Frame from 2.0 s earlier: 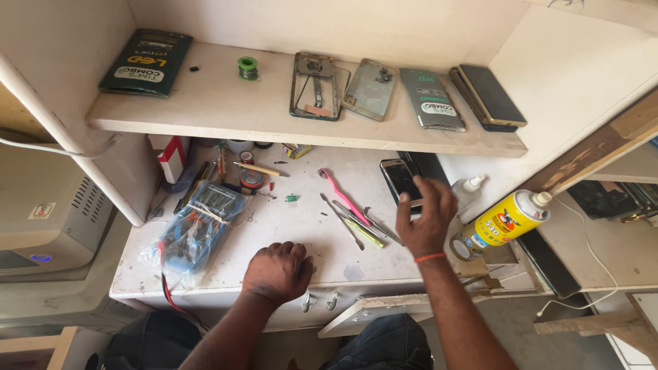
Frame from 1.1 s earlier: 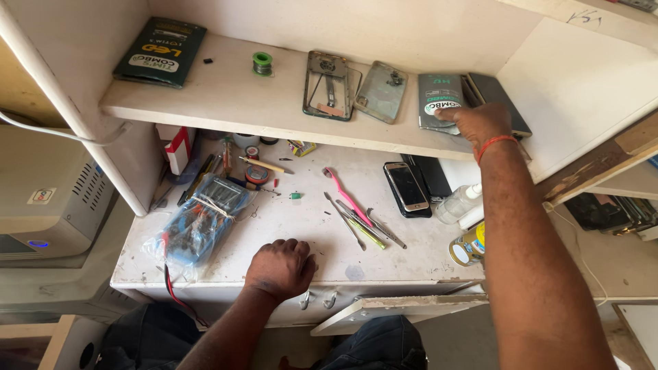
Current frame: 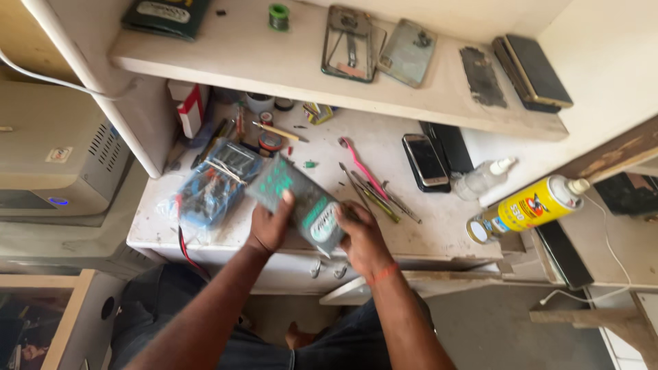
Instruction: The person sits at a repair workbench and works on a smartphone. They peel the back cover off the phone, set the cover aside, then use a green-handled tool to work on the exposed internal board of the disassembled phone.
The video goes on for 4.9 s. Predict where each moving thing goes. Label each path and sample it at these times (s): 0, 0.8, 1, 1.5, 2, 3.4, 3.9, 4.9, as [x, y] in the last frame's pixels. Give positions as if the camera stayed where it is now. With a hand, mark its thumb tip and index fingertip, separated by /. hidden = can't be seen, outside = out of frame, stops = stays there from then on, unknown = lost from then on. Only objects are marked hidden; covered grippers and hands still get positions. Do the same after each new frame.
grey-green HD COMBO sleeve: [299, 205] [289, 162] [251, 153] [228, 170] [242, 200] [297, 245] [368, 185] [384, 153]
opened smartphone with orange flex cables: hidden [325, 206] [315, 193] [321, 182] [306, 197] [302, 199] [303, 209] [306, 208]
left hand: [290, 191]/[292, 187] [258, 119]/[264, 121] [206, 123]/[222, 124] [187, 146]/[194, 144] [205, 172]/[227, 164] [259, 198]/[262, 211] [278, 205]/[273, 214] [295, 222]/[281, 196]
right hand: [339, 210]/[336, 213] [341, 197]/[335, 200] [348, 195]/[344, 198] [346, 200]/[344, 187] [328, 208]/[330, 191] [323, 216]/[327, 221] [387, 204]/[388, 201] [390, 218]/[401, 214]

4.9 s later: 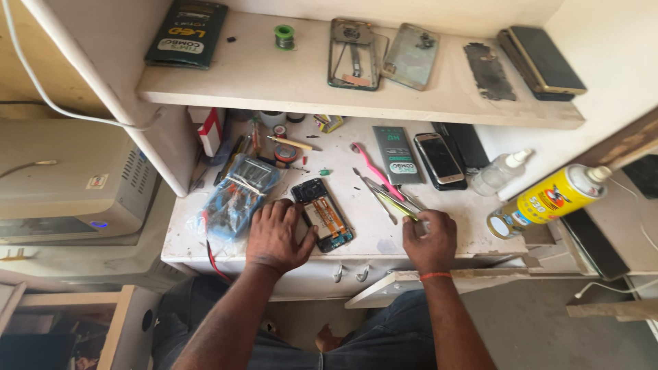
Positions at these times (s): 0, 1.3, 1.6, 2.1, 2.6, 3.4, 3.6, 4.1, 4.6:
green-handled screwdriver: [401, 209] [426, 192] [410, 205] [403, 192] [370, 191] [356, 187] [350, 185] stops
right hand: [407, 218]/[418, 214] [434, 189]/[441, 189] [418, 193]/[426, 180] [388, 197]/[428, 168] [359, 193]/[396, 168] [346, 193]/[366, 162] [340, 194]/[352, 161] stops

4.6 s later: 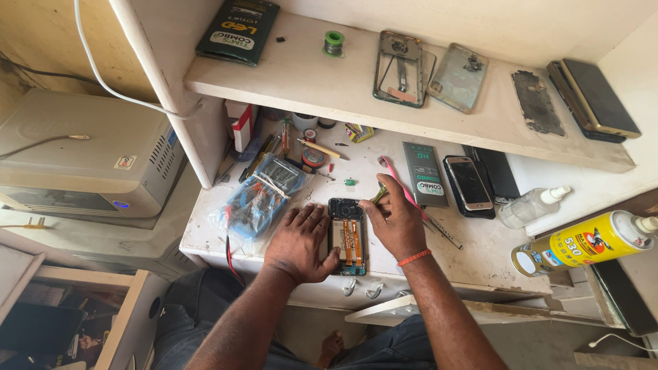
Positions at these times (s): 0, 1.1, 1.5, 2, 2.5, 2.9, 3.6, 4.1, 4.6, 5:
right hand: [362, 205]/[380, 177] [370, 204]/[373, 180] [376, 200]/[379, 175] [383, 203]/[382, 177] [373, 203]/[378, 181] [371, 207]/[383, 179] [379, 208]/[395, 178] [375, 206]/[389, 176] [384, 203]/[393, 173] [378, 204]/[388, 175]

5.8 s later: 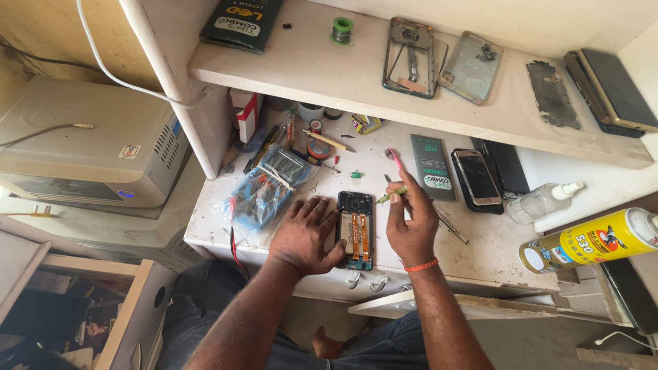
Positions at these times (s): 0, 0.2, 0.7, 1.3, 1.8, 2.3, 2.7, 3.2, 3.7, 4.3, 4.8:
green-handled screwdriver: [390, 195] [384, 195] [376, 195] [374, 194] [373, 193] [373, 194] [373, 192] [373, 195] [374, 194] [376, 191] [380, 191]
right hand: [394, 195]/[401, 169] [389, 195]/[397, 169] [380, 197]/[389, 168] [369, 198]/[372, 170] [369, 198]/[374, 166] [369, 196]/[372, 164] [369, 194]/[370, 167] [378, 194]/[377, 164] [379, 192]/[381, 163] [368, 192]/[380, 169] [380, 191]/[388, 166]

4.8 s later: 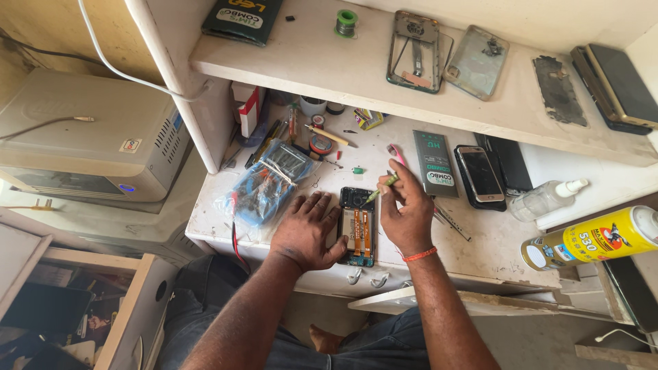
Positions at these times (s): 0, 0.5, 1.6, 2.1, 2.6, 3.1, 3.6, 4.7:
green-handled screwdriver: [381, 187] [379, 189] [382, 187] [393, 183] [393, 179] [390, 179] [388, 176] [385, 178]
right hand: [381, 187]/[390, 161] [376, 190]/[387, 159] [377, 191]/[390, 160] [394, 182]/[404, 158] [396, 177]/[405, 154] [394, 179]/[400, 149] [382, 179]/[383, 152] [388, 179]/[383, 150]

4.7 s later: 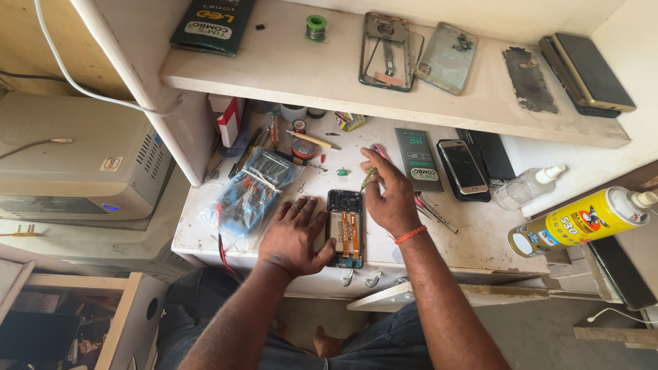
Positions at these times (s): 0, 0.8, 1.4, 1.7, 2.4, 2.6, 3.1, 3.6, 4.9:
right hand: [371, 178]/[364, 150] [371, 176]/[369, 144] [367, 178]/[368, 150] [369, 175]/[368, 148] [369, 173]/[372, 146] [374, 175]/[375, 143] [373, 176]/[373, 147] [374, 173]/[374, 144] [381, 179]/[388, 148]

